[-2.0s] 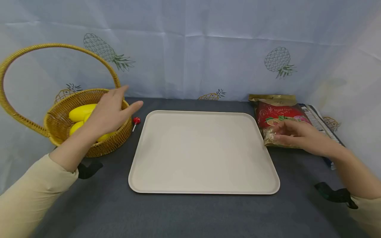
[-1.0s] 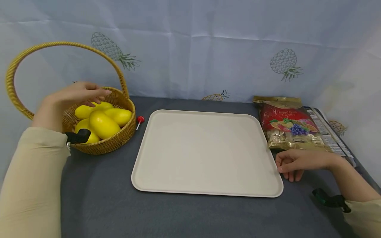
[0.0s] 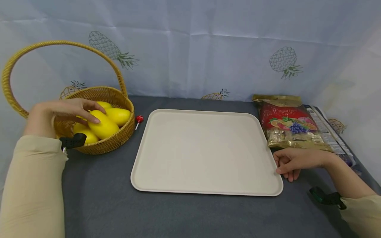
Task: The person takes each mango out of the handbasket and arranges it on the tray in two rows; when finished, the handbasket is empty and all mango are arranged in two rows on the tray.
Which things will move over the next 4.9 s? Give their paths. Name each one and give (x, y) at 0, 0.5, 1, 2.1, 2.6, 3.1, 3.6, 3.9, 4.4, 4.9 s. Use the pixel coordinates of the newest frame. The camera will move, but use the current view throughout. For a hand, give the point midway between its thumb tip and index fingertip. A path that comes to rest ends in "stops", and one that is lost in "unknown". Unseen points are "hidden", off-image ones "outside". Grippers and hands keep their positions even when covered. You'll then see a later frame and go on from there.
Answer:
yellow mango: (103, 124) (103, 124) (101, 120) (149, 98) (186, 96) (212, 100) (225, 109) (232, 114) (231, 121) (230, 123)
left hand: (99, 117) (99, 118) (95, 112) (141, 87) (177, 87) (209, 89) (223, 96) (230, 103) (229, 110) (227, 112)

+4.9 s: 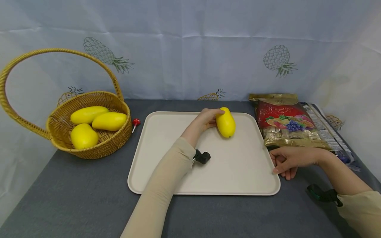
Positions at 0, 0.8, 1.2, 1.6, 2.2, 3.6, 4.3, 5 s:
left hand: (222, 112) (221, 112) (219, 112) (212, 107) (197, 91) (118, 71) (100, 83) (106, 106)

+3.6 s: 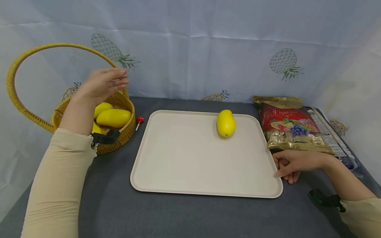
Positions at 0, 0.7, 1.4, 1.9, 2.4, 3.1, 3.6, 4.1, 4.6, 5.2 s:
yellow mango: (114, 118) (114, 118) (114, 118) (114, 119) (115, 119) (112, 115) (110, 98) (128, 101) (152, 105) (181, 107)
left hand: (125, 69) (107, 80) (111, 103) (115, 112) (114, 117) (110, 113) (105, 96) (123, 96) (149, 100) (176, 101)

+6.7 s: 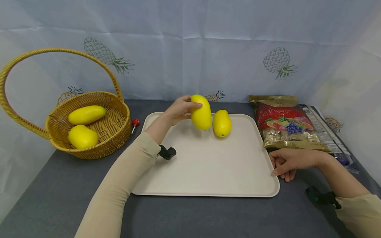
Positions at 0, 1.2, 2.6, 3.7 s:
yellow mango: (201, 112) (202, 120) stops
left hand: (200, 101) (199, 111) (186, 98) (128, 74)

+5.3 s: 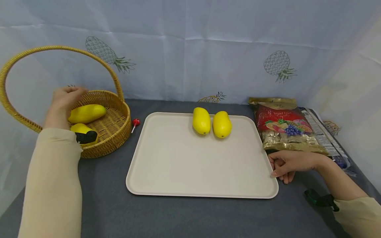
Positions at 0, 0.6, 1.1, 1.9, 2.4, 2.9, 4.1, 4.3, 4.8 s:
yellow mango: (87, 114) (87, 114) (89, 113) (90, 113) (93, 102) (119, 96) (180, 125) (187, 130) (198, 139)

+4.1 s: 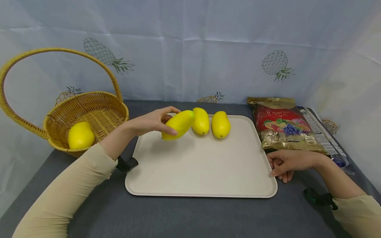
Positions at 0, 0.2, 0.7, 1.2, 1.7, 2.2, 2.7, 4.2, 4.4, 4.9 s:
yellow mango: (178, 125) (186, 130) (197, 139) (210, 151) (218, 156) (220, 158) (223, 158) stops
left hand: (179, 124) (187, 127) (201, 137) (214, 148) (225, 153) (229, 156) (224, 154) (216, 146) (211, 138) (187, 109)

